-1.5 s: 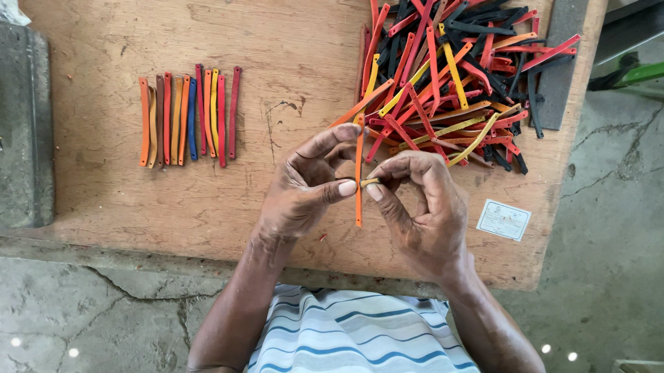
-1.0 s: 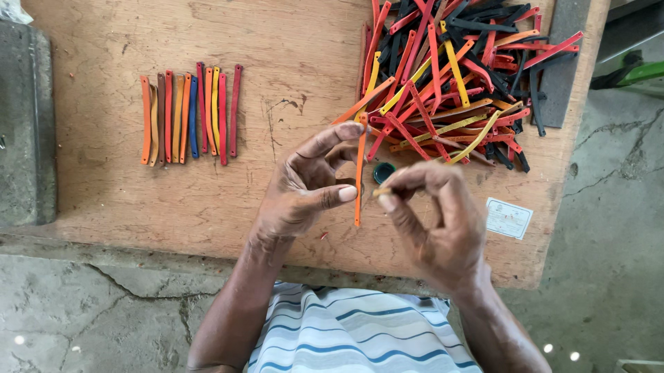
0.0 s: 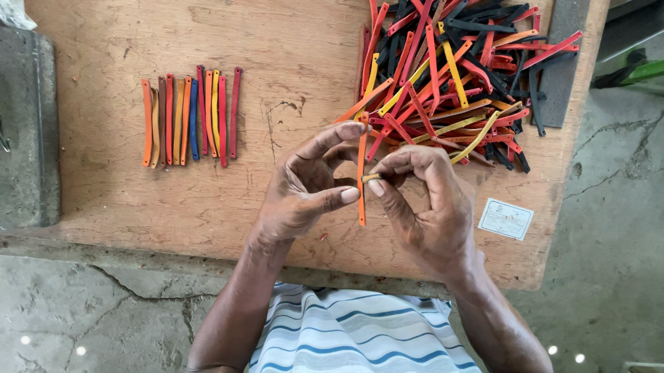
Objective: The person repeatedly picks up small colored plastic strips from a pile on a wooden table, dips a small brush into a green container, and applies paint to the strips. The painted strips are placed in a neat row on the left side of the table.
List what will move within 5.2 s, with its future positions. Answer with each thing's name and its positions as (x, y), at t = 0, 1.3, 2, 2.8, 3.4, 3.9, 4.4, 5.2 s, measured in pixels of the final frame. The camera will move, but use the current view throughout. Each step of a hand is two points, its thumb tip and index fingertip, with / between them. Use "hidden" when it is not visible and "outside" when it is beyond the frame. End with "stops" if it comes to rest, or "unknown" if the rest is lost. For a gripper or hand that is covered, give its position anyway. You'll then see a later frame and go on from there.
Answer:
orange strip with end holes: (361, 169) (353, 153) (351, 150) (302, 156) (305, 160) (309, 184) (357, 194) (357, 189)
small tan paint applicator: (372, 177) (371, 197) (376, 194) (389, 195) (383, 195) (390, 188) (375, 186) (373, 183)
left hand: (355, 197)/(354, 134) (354, 191)/(347, 114) (349, 189)/(339, 115) (300, 179)/(267, 132) (310, 176)/(326, 171) (335, 189)/(337, 182) (355, 199)/(358, 191) (354, 192)/(356, 185)
right hand: (373, 183)/(391, 165) (375, 205)/(388, 186) (377, 202)/(391, 183) (390, 201)/(404, 183) (384, 201)/(395, 184) (390, 193)/(406, 174) (377, 190)/(387, 165) (374, 186)/(395, 170)

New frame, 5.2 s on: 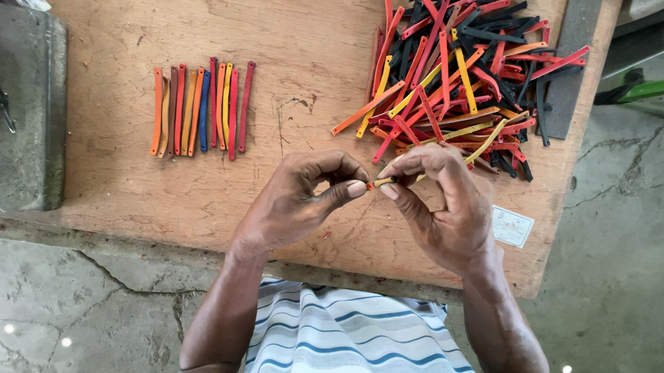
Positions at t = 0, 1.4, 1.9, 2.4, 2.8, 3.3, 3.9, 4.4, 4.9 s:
orange strip with end holes: (367, 186) (358, 212) (357, 203) (359, 193) (358, 189) (356, 186) (361, 183) (366, 176) (366, 170)
small tan paint applicator: (384, 181) (379, 168) (374, 179) (385, 154) (374, 160) (372, 164) (375, 161) (380, 159) (385, 175)
left hand: (364, 189)/(366, 183) (359, 176)/(364, 167) (358, 169)/(358, 160) (358, 179)/(355, 158) (353, 176)/(352, 156) (351, 172)/(351, 150) (354, 184)/(356, 144) (359, 186)/(359, 138) (355, 185)/(354, 135)
right hand: (385, 184)/(407, 170) (378, 174)/(401, 160) (373, 186)/(393, 171) (386, 160)/(411, 145) (375, 166)/(396, 151) (373, 169)/(393, 157) (375, 166)/(395, 155) (382, 163)/(403, 149) (382, 178)/(405, 164)

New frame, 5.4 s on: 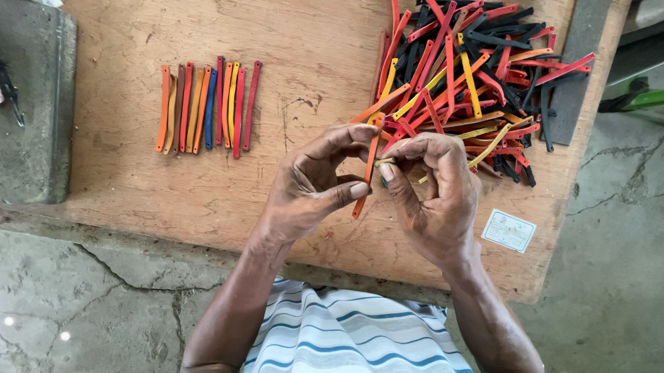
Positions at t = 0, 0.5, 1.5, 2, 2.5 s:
orange strip with end holes: (369, 167) (371, 165) (367, 159) (369, 156) (366, 151)
small tan paint applicator: (385, 161) (386, 159) (379, 180) stops
left hand: (366, 193)/(367, 133) (364, 193)/(368, 131) (363, 188)/(364, 121) (367, 190)/(364, 120) (365, 189)/(358, 115)
right hand: (385, 169)/(409, 148) (387, 166)/(411, 148) (378, 185)/(398, 169) (380, 187)/(399, 171) (382, 192)/(402, 177)

